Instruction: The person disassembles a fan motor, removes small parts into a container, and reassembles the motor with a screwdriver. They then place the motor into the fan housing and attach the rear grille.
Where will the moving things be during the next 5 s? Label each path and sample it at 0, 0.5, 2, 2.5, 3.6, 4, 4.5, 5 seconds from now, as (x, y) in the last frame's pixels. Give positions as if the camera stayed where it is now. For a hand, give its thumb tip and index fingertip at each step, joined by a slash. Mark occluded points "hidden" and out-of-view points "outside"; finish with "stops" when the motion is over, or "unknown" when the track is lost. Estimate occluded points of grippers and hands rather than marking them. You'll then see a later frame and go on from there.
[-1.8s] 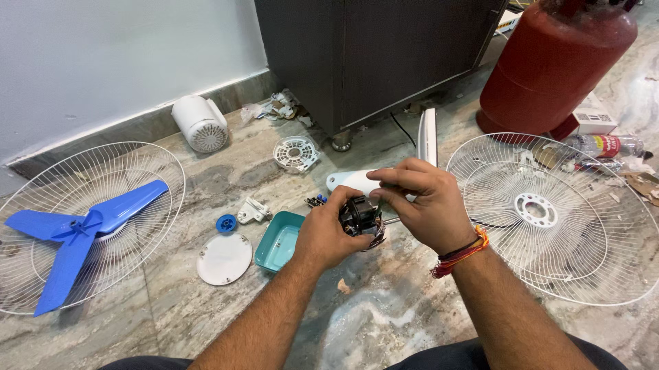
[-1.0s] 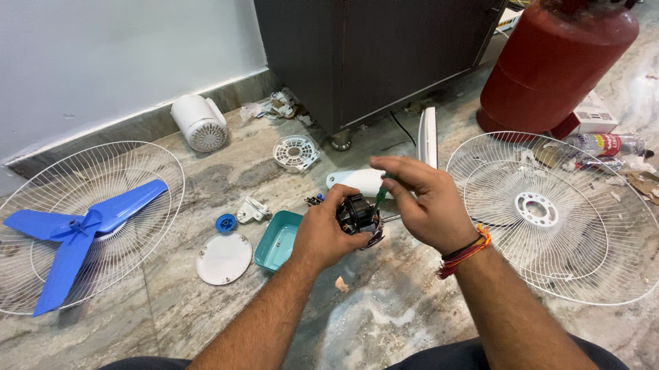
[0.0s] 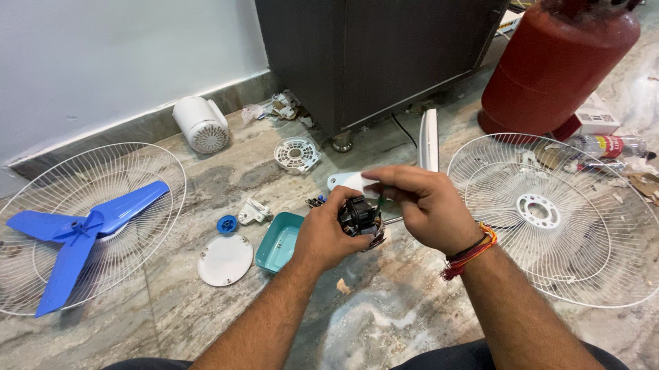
black fan motor: (359, 218) (359, 218) (365, 223) (367, 229) (367, 220) (362, 220) stops
green-handled screwdriver: (380, 199) (386, 192) (398, 204) (410, 211) (401, 208) (397, 209) (388, 211) (391, 212)
left hand: (370, 240)/(356, 199) (368, 239)/(355, 197) (371, 249)/(355, 188) (360, 251)/(365, 201) (276, 218)/(279, 213) (292, 239)/(293, 235) (296, 243)/(295, 235) (307, 201)/(301, 205)
right hand: (390, 191)/(364, 177) (371, 200)/(367, 179) (366, 226)/(367, 198) (385, 230)/(374, 206) (369, 227)/(376, 208) (366, 228)/(372, 207) (358, 232)/(363, 208) (360, 231)/(365, 210)

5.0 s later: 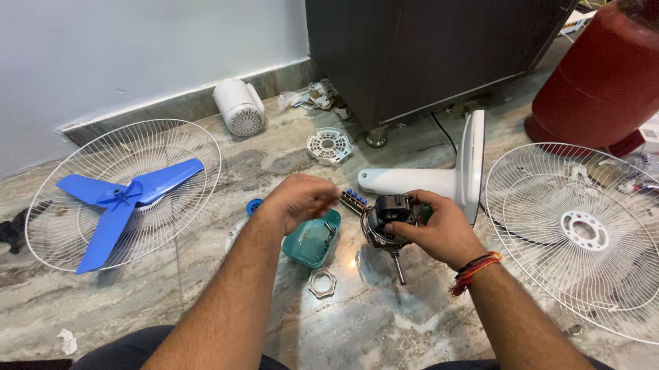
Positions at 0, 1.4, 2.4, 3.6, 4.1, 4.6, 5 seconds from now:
left hand: (339, 193)/(332, 196) (306, 217)/(303, 208) (333, 237)/(337, 233) (333, 238)/(339, 236) (331, 238)/(335, 229) (329, 236)/(332, 233) (334, 244)/(335, 235)

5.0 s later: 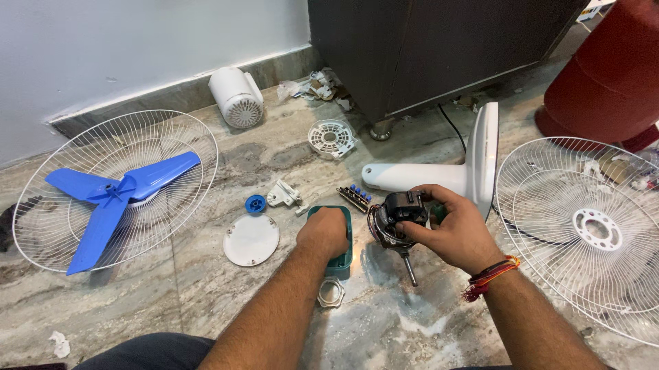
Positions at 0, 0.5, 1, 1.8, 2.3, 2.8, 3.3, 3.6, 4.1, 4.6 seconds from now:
left hand: (338, 243)/(339, 233) (341, 237)/(336, 228) (374, 186)/(373, 180) (325, 226)/(324, 227) (323, 235)/(324, 236) (324, 235)/(324, 237) (324, 236)/(325, 236) (320, 223)/(320, 221) (325, 232)/(321, 233) (324, 235)/(322, 235)

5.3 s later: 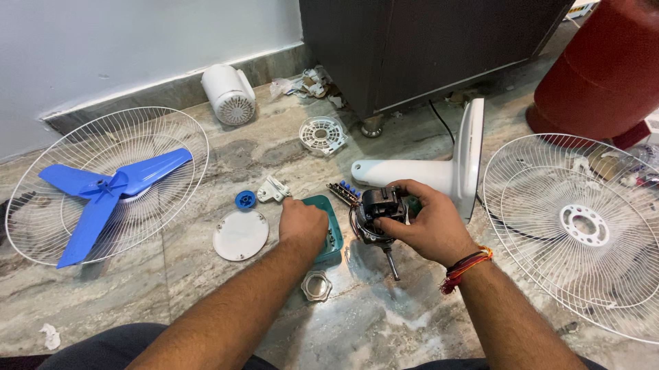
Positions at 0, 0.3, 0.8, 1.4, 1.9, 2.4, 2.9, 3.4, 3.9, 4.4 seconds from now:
teal plastic container: (319, 230) (314, 231) (312, 232) (292, 230) (294, 231) (301, 230) stops
left hand: (312, 231)/(311, 230) (312, 228)/(311, 228) (307, 226)/(307, 225) (294, 232)/(293, 228) (294, 231)/(292, 228) (297, 226)/(296, 225) (283, 201)/(285, 205) (290, 221)/(285, 214) (294, 215)/(295, 215) (297, 215)/(298, 216)

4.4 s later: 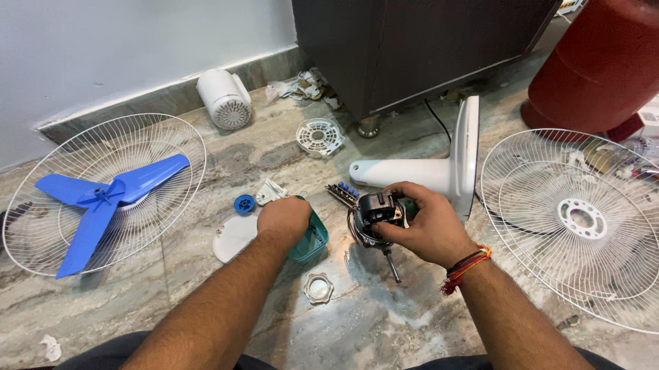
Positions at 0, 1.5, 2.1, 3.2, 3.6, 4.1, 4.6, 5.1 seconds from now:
small metal screw: hidden (369, 173) (337, 226) (340, 195) (341, 184) (338, 189) (340, 208) (341, 207)
left hand: (297, 219)/(298, 220) (365, 176)/(366, 175) (329, 199)/(344, 205) (383, 189)/(368, 187) (343, 171)/(359, 170) (339, 207)/(356, 175) (338, 192)/(352, 186) (343, 208)/(354, 190)
right hand: (379, 229)/(386, 197) (377, 229)/(381, 197) (381, 221)/(391, 192) stops

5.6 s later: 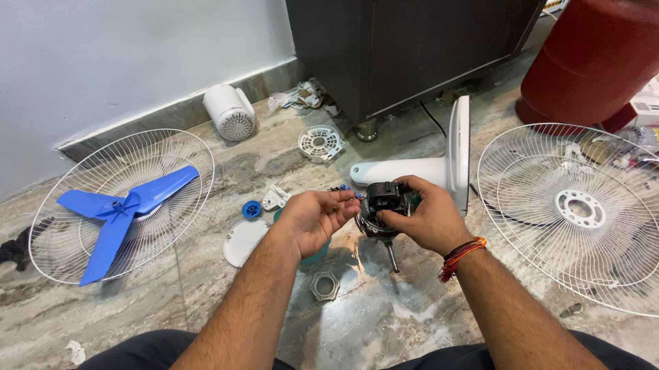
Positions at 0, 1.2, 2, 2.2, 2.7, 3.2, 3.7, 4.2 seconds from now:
small metal screw: (341, 205) (339, 196) (363, 195) (351, 193) hidden hidden hidden hidden
left hand: (334, 199)/(350, 198) (338, 196)/(348, 179) (341, 189)/(351, 181) (346, 186)/(353, 179) (355, 190)/(361, 188) (374, 186)/(380, 186) (380, 187)/(388, 186) (376, 188)/(384, 183)
right hand: (382, 216)/(391, 191) (383, 217)/(391, 191) (383, 217)/(392, 189) (382, 219)/(389, 192) (380, 219)/(387, 189) (379, 222)/(386, 192) (384, 194)/(381, 186) (384, 189)/(383, 185)

